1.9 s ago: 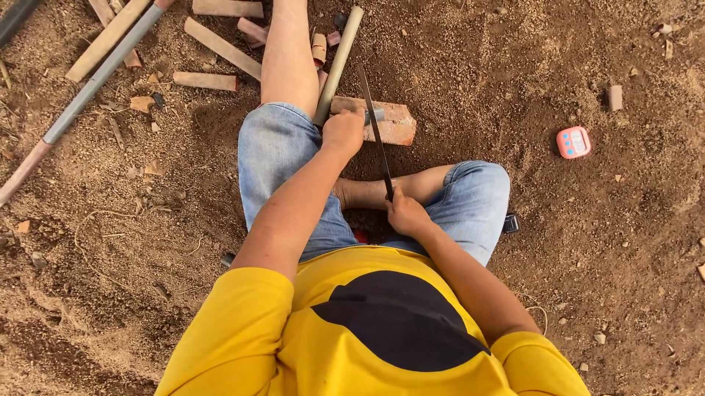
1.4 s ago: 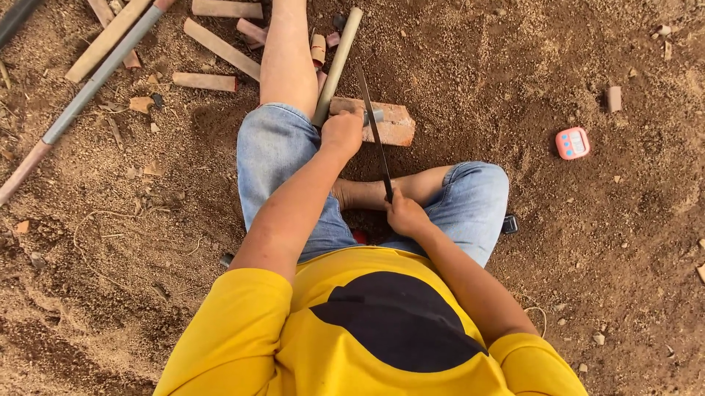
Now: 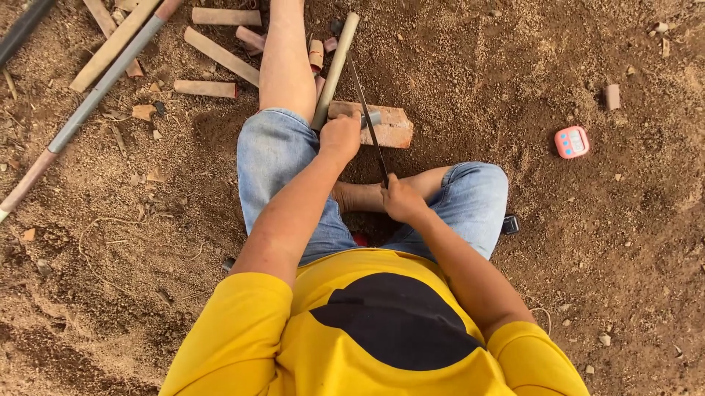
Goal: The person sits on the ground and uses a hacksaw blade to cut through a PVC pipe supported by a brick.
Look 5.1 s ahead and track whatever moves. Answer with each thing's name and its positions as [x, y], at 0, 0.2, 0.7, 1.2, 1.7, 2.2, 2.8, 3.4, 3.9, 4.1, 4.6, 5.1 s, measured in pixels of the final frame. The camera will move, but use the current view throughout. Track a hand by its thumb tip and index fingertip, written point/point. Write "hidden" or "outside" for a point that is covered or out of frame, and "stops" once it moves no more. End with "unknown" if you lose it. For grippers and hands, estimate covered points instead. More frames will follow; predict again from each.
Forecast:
hacksaw blade with black handle: [370, 125] [377, 143] [374, 141] [374, 138] [374, 132] [382, 140] [380, 143] [372, 124] [370, 113] [373, 131] stops
left hand: [352, 126]/[354, 112] [354, 127]/[354, 113] [355, 127]/[352, 116] [355, 127]/[353, 114] [355, 130]/[352, 114] [354, 127]/[356, 112] [350, 125]/[354, 110] [350, 125]/[354, 109] [351, 123]/[354, 107] [350, 125]/[353, 110] [350, 125]/[351, 110] [376, 149]/[361, 114]
right hand: [385, 191]/[393, 177] [390, 207]/[398, 195] [387, 206]/[396, 191] [388, 204]/[395, 196] [395, 195]/[405, 173] [406, 190]/[403, 178] [403, 203]/[401, 172] [396, 188]/[392, 155] [391, 180]/[389, 147] [397, 199]/[391, 167] [394, 198]/[391, 164] [399, 205]/[394, 167]

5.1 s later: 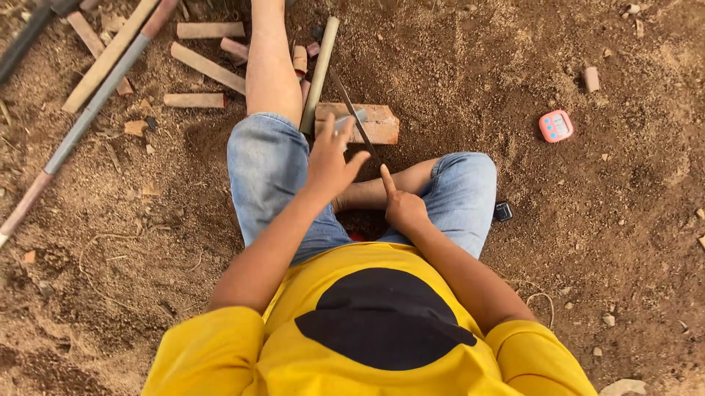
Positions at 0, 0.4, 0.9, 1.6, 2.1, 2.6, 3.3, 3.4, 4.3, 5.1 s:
hacksaw blade with black handle: [362, 132] [363, 130] [374, 120] [378, 122] [382, 119] [371, 126] [369, 126] [364, 116] [371, 126] [363, 105]
left hand: [368, 147]/[351, 113] outside outside outside [373, 116]/[362, 98] [349, 116]/[350, 104] [353, 120]/[345, 107] [351, 119]/[344, 107] [353, 123]/[349, 110] [347, 124]/[350, 106]
right hand: [395, 203]/[388, 165] [399, 194]/[391, 168] [401, 193]/[398, 153] [406, 195]/[403, 155] [409, 188]/[403, 152] [396, 197]/[390, 161] [395, 199]/[388, 163] [392, 188]/[385, 155] [397, 203]/[392, 164] [387, 175]/[385, 137]

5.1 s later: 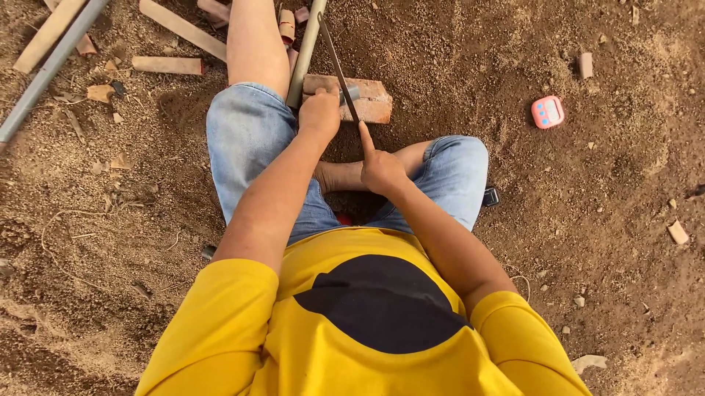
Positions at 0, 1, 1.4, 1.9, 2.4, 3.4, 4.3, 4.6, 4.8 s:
hacksaw blade with black handle: [345, 88] [348, 96] [354, 113] [354, 118] [355, 118] [353, 108] [350, 101] [353, 111] [349, 100]
right hand: [368, 160]/[367, 122] [373, 167]/[369, 131] [381, 189]/[375, 152] [379, 192]/[374, 156] [378, 191]/[374, 155] [376, 181]/[369, 149] [369, 175]/[367, 138] [373, 184]/[372, 147] [367, 172]/[366, 134]

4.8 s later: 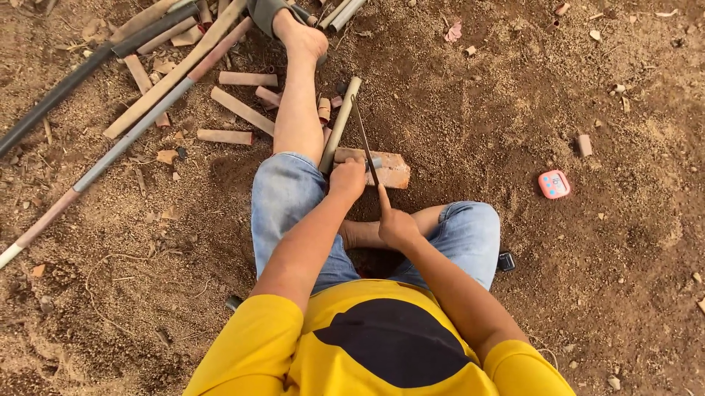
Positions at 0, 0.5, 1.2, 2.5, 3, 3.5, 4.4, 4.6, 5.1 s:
hacksaw blade with black handle: [369, 157] [369, 155] [373, 172] [368, 153] [369, 161] [370, 165] [372, 170] stops
right hand: [384, 219]/[383, 185] [385, 216]/[381, 182] [389, 235]/[386, 204] [383, 213]/[382, 180] [382, 220]/[382, 188] [385, 230]/[385, 197] [387, 237]/[386, 201] [387, 242]/[386, 205] [387, 245]/[390, 207]

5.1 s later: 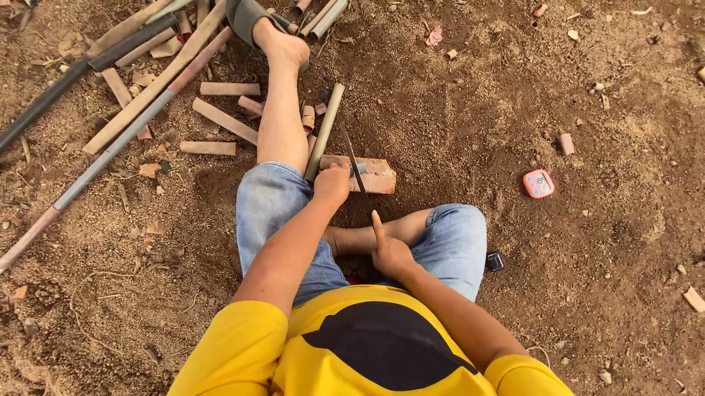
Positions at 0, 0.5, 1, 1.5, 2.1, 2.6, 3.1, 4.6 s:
right hand: [376, 251]/[377, 213] [375, 245]/[374, 209] [378, 253]/[378, 216] [376, 252]/[377, 215] [375, 251]/[376, 214] [377, 244]/[372, 216] [380, 243]/[377, 213] [375, 228]/[369, 198]

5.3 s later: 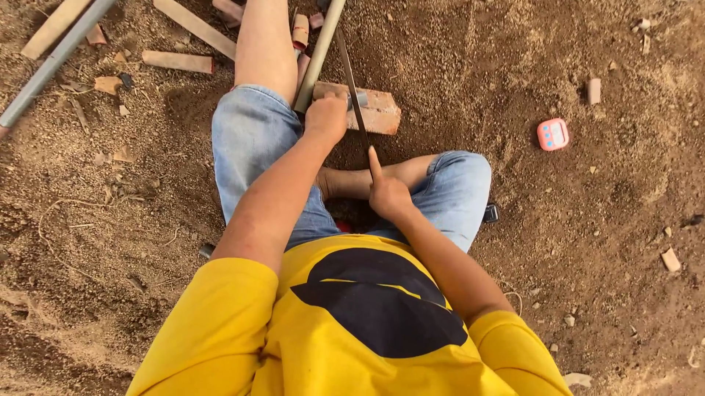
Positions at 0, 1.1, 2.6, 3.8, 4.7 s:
right hand: [375, 184]/[373, 148] [374, 183]/[372, 145] [371, 194]/[368, 158] [375, 170]/[374, 133] [378, 195]/[377, 159]

